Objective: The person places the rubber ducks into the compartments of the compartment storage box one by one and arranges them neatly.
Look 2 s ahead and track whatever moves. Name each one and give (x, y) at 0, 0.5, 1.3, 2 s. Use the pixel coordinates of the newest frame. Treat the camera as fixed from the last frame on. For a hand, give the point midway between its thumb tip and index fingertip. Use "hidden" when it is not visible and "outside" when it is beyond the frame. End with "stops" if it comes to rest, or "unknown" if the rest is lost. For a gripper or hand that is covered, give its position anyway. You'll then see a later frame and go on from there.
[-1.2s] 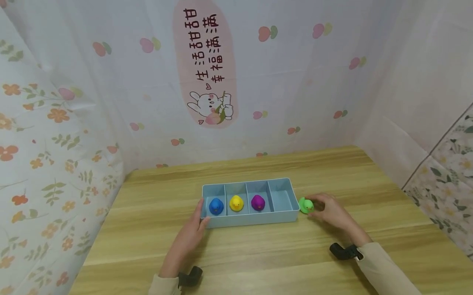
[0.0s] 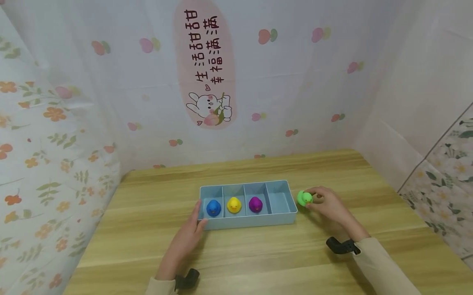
green rubber duck: (305, 198) (297, 189) (282, 193) (277, 200)
right hand: (309, 200) (302, 191) (285, 196) (280, 203)

